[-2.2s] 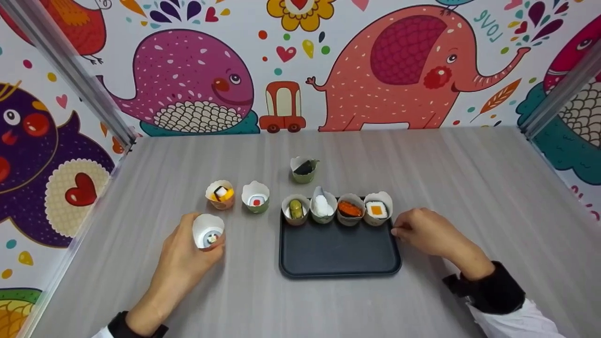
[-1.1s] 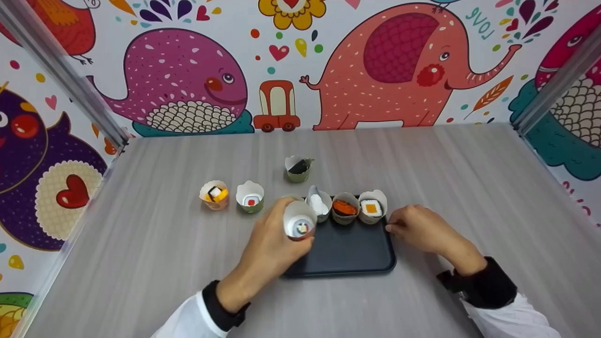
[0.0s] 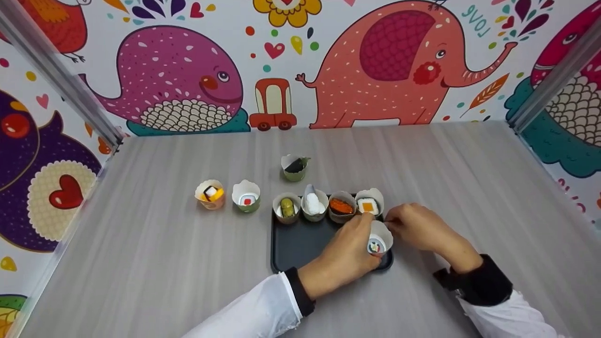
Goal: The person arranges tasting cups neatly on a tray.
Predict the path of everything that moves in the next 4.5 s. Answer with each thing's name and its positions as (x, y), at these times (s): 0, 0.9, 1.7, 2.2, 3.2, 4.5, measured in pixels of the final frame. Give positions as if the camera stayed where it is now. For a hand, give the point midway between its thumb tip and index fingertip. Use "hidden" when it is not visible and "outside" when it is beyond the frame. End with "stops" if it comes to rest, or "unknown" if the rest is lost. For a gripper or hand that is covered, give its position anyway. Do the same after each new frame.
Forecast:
left hand: (377, 245) (378, 251) (339, 222) (277, 211) (216, 191) (215, 193)

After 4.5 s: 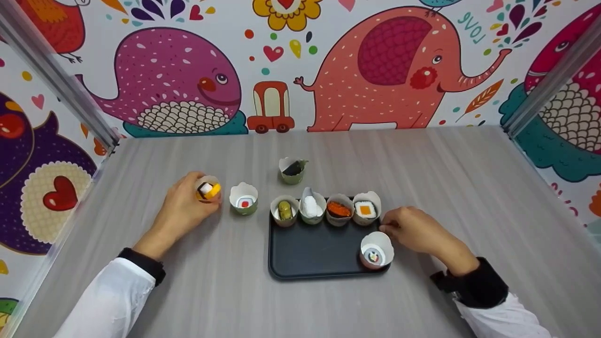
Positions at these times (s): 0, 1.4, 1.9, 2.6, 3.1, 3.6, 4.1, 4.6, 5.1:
paper cup with yellow-orange nigiri sushi: (208, 190) (279, 212) (318, 230) (349, 254) stops
left hand: (212, 195) (285, 215) (321, 233) (351, 256) (348, 255) (340, 254) (318, 244) (276, 205) (255, 196)

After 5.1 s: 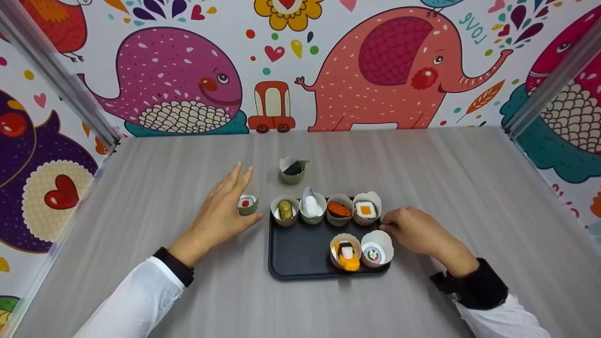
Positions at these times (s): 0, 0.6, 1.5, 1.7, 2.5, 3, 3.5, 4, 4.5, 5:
green paper cup with red-centered sushi roll: (246, 201) (246, 201) (245, 196) (248, 197) (279, 212) (299, 230) (311, 246) (314, 253) stops
left hand: (255, 196) (251, 199) (246, 201) (250, 202) (283, 214) (302, 232) (314, 248) (318, 256) (323, 257) (316, 236)

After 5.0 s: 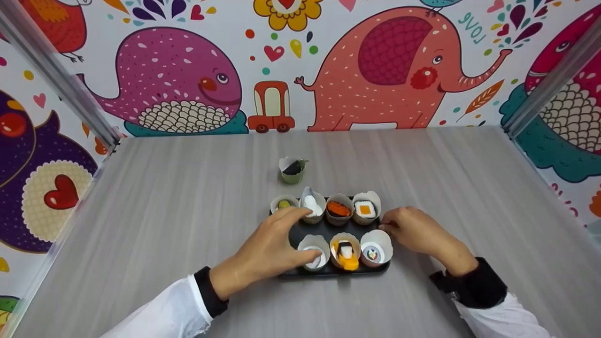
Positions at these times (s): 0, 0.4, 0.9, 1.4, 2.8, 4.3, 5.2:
green paper cup with dark seaweed hand roll: (292, 170) (292, 170) (292, 170) (292, 170) (293, 168) (275, 180) (277, 237)
left hand: (316, 236) (298, 205) (289, 174) (294, 162) (297, 172) (284, 184) (286, 240)

